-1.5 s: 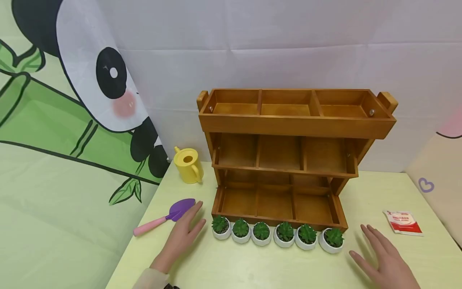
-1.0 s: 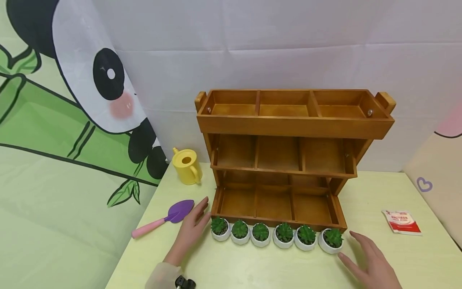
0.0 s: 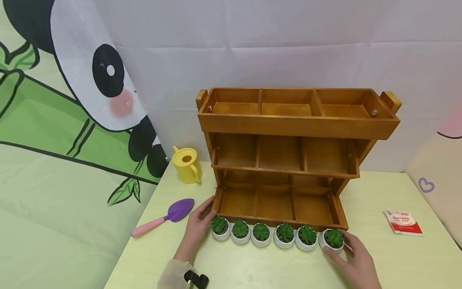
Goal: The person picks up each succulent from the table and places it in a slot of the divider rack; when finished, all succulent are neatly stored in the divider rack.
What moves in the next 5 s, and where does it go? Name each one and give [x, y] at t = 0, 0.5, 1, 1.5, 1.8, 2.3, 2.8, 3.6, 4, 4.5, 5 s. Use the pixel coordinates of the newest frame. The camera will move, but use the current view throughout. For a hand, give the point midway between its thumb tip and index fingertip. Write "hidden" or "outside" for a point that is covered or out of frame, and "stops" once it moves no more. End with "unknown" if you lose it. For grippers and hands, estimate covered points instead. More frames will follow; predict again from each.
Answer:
succulent in white pot: [333, 240] [332, 240] [332, 240] [333, 241] [335, 241] [334, 235] [332, 225] [325, 211] [321, 207] [315, 204] [311, 203]
right hand: [324, 238] [324, 238] [325, 239] [325, 239] [327, 239] [328, 233] [327, 224] [320, 209] [315, 205] [308, 203] [304, 203]

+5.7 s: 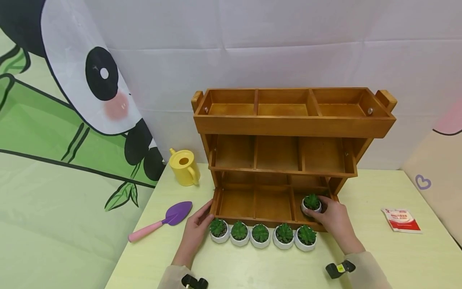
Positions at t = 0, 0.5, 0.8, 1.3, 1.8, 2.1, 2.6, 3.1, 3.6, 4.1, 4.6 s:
right hand: [303, 204] [305, 206] [306, 206] [307, 205] [314, 208] [315, 213] [315, 228] [308, 235] [302, 237] stops

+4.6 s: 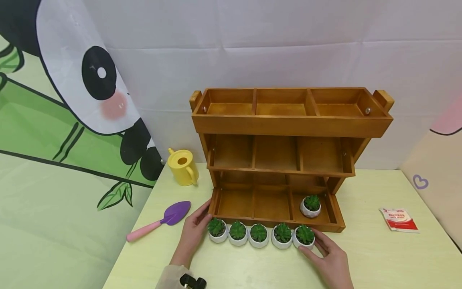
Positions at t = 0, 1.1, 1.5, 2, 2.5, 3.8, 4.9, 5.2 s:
succulent in white pot: [304, 237] [304, 238] [305, 238] [307, 236] [309, 232] [298, 206] [282, 200] [278, 199]
right hand: [298, 236] [298, 236] [299, 236] [301, 234] [304, 231] [295, 206] [278, 200] [274, 199]

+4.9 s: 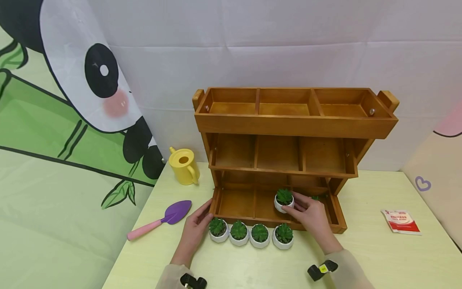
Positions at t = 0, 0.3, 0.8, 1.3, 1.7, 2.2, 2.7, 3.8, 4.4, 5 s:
succulent in white pot: [284, 201] [280, 199] [274, 199] [270, 200] [270, 199] [272, 201] stops
right hand: [279, 201] [275, 199] [268, 198] [264, 199] [264, 199] [266, 202] [268, 203] [269, 204] [274, 207] [279, 214]

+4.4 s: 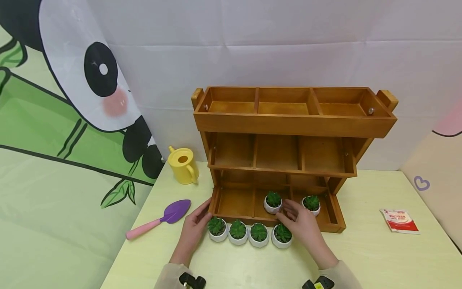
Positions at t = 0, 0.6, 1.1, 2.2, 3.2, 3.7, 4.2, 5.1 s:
right hand: [274, 207] [278, 213] [282, 226] [276, 234] stops

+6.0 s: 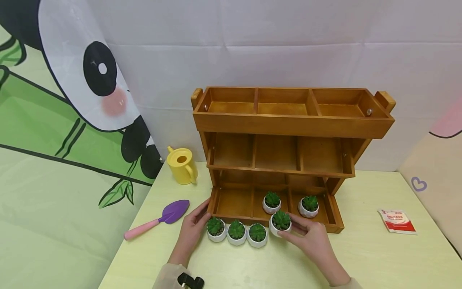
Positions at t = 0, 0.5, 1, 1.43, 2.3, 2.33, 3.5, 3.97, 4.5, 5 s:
succulent in white pot: [280, 223] [274, 215] [265, 209] [257, 203] [247, 198] [247, 198] [236, 198] [232, 200] stops
right hand: [275, 223] [269, 215] [261, 208] [252, 204] [242, 198] [242, 198] [229, 197] [224, 200] stops

